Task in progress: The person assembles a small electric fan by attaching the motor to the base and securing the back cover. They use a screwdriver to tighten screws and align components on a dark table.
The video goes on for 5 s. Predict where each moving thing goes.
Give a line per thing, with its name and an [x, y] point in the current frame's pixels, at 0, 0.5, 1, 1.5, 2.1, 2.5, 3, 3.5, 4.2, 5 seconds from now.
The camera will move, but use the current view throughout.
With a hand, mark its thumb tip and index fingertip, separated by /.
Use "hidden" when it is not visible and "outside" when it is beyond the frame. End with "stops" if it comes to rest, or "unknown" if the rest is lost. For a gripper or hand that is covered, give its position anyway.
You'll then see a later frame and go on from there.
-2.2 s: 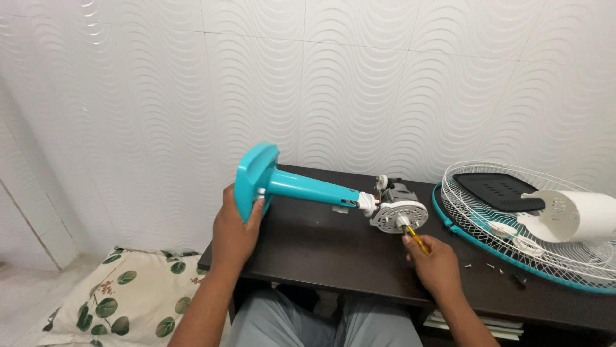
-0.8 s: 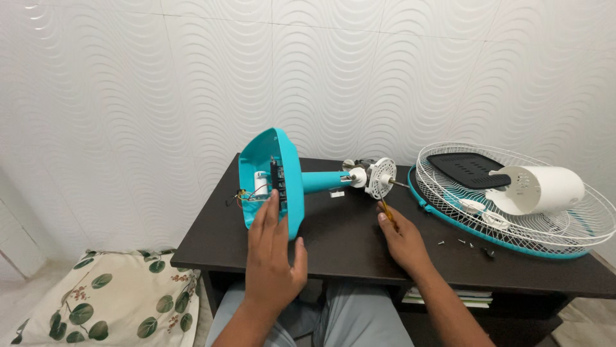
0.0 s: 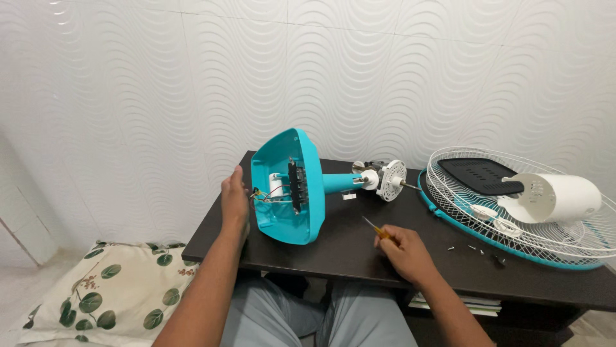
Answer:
teal fan base with neck and motor: [300, 185] [301, 189] [307, 194] [337, 191] [354, 185] [353, 186] [350, 185] [354, 185] [349, 181] [350, 182]
yellow screwdriver: [380, 232] [360, 202] [350, 205] [398, 185] [406, 210] [410, 223] [396, 224] [390, 227] [399, 228] [399, 228]
left hand: [235, 167]/[241, 174] [244, 174]/[270, 175] [254, 182]/[270, 174] [274, 186]/[286, 187] [297, 220]/[304, 201] [300, 219]/[305, 202] [296, 211]/[306, 199] [306, 207]/[307, 203] [299, 201]/[299, 200] [301, 203]/[300, 199]
right hand: [382, 240]/[382, 246] [334, 204]/[347, 188] [337, 209]/[355, 188] [391, 190]/[394, 181] [421, 206]/[412, 217] [402, 219]/[406, 218] [397, 226]/[402, 223] [396, 220]/[403, 221] [469, 191]/[470, 187] [467, 198]/[465, 185]

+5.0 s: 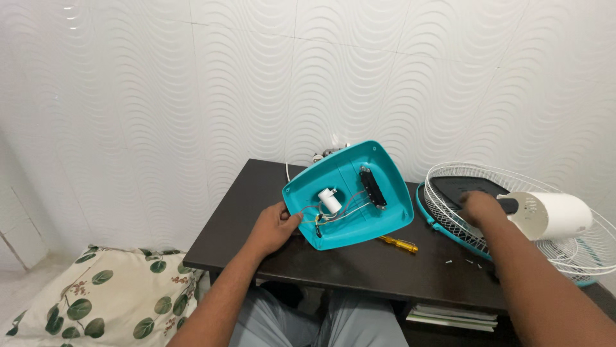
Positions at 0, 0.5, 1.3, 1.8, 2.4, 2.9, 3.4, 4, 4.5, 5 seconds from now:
teal fan base with neck and motor: [350, 196] [348, 197] [347, 197] [326, 165] [340, 159] [337, 158] [338, 158] [335, 156] [317, 160] [315, 168]
black base cover plate: [467, 190] [466, 172] [506, 125] [347, 211] [329, 215] [333, 206] [330, 207] [333, 202] [333, 199] [340, 202]
left hand: [300, 215]/[300, 211] [300, 217]/[298, 214] [299, 215]/[297, 213] [299, 217]/[299, 214] [284, 229]/[300, 212] [302, 217]/[300, 198] [300, 212]/[294, 190] [292, 202]/[289, 198] [293, 209]/[281, 186] [309, 213]/[296, 204]
right hand: [463, 215]/[461, 202] [475, 172]/[478, 169] [541, 172]/[554, 171] [431, 225]/[432, 214] [402, 222]/[405, 212] [405, 216]/[410, 209] [401, 215]/[418, 208] [385, 210]/[412, 203] [382, 200]/[399, 195] [390, 195]/[398, 188]

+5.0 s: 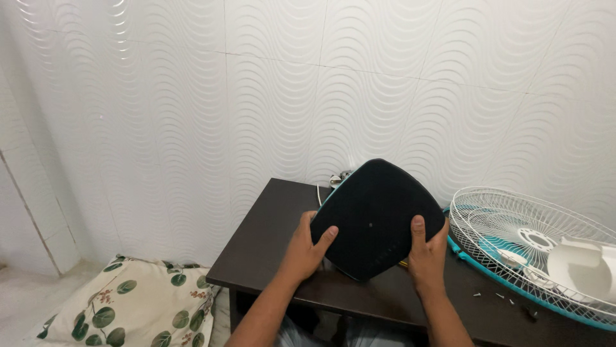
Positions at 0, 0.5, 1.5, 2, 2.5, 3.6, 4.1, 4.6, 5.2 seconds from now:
teal fan base with neck and motor: [342, 183] [352, 178] [358, 181] [367, 196] [359, 194] [347, 195] [349, 193] [349, 193] [340, 191]
black base cover plate: [373, 221] [376, 220] [378, 224] [377, 243] [374, 244] [364, 242] [364, 241] [363, 241] [354, 237]
left hand: [334, 228]/[321, 218] [333, 219]/[322, 210] [340, 232]/[329, 212] [337, 233]/[318, 199] [333, 226]/[317, 200] [318, 216]/[311, 206] [349, 211]/[333, 191] [349, 208]/[334, 193] [331, 207]/[317, 193]
right hand: [418, 215]/[426, 208] [410, 227]/[420, 219] [384, 249]/[388, 249] [410, 246]/[445, 231] [402, 251]/[429, 234] [394, 225]/[418, 205] [395, 216]/[411, 208] [404, 216]/[411, 210] [393, 272]/[404, 238]

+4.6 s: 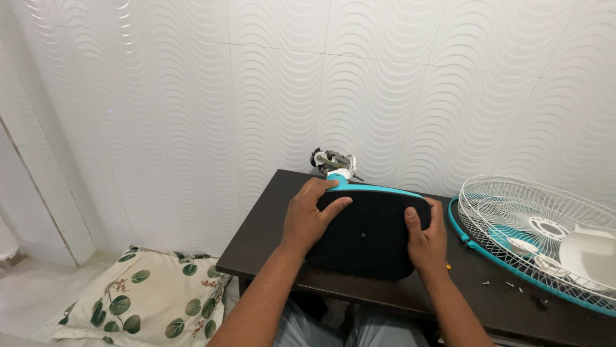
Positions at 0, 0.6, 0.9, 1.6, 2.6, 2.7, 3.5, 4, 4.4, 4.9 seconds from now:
teal fan base with neck and motor: [351, 186] [342, 184] [321, 163] [320, 163] [319, 166] [318, 165] [344, 164] [352, 187] [345, 187] [346, 186]
black base cover plate: [366, 234] [358, 231] [340, 210] [338, 211] [342, 210] [342, 209] [374, 205] [366, 235] [362, 233] [360, 234]
left hand: [351, 201]/[336, 187] [333, 201]/[319, 187] [300, 193]/[290, 187] [295, 197]/[286, 192] [299, 198]/[292, 195] [298, 197]/[291, 195] [350, 177]/[333, 177] [355, 201]/[338, 187] [351, 201]/[337, 187] [345, 199]/[334, 186]
right hand: [408, 208]/[415, 203] [397, 265]/[408, 231] [396, 248]/[397, 228] [394, 224]/[399, 210] [359, 238]/[381, 223] [340, 251]/[370, 222] [355, 246]/[361, 251] [393, 212]/[426, 189] [387, 199]/[399, 194] [389, 205]/[399, 202]

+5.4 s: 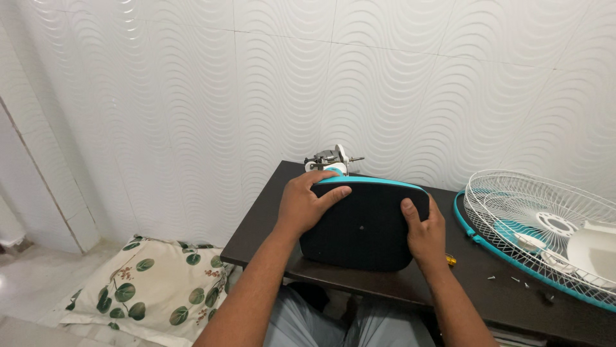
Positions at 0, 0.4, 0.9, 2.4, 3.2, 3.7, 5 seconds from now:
teal fan base with neck and motor: [351, 178] [350, 179] [356, 179] [324, 173] [325, 174] hidden [325, 174]
small black rubber foot with screw: [547, 297] [547, 297] [547, 297] [547, 297] hidden hidden [452, 239]
left hand: [351, 191]/[336, 177] [349, 191]/[335, 178] [356, 192]/[337, 186] [414, 201]/[406, 191] [415, 200]/[406, 191] unknown
right hand: [404, 199]/[405, 198] [405, 197]/[402, 204] [402, 197]/[400, 204] [391, 225]/[387, 218] [497, 264]/[498, 256] [554, 302]/[561, 296] [455, 244]/[454, 240]

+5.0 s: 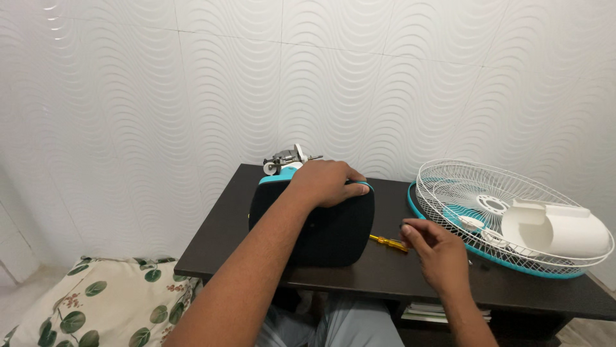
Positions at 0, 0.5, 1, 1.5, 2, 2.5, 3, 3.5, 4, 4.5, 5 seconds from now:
yellow screwdriver: [389, 242] [389, 242] [389, 242] [389, 242] [389, 242] [389, 242] [389, 242] [389, 242] [389, 242] [385, 241] [407, 227]
small black rubber foot with screw: [404, 227] [378, 206] [372, 202] [368, 199] [370, 194] stops
right hand: [408, 231]/[408, 227] [380, 210]/[380, 203] [373, 207]/[373, 203] [369, 203]/[371, 198] [370, 202]/[373, 198] [370, 199]/[370, 184] [369, 198]/[367, 185] [370, 196]/[368, 185] [369, 197]/[372, 185] [389, 239]/[393, 221] [405, 230]/[405, 227]

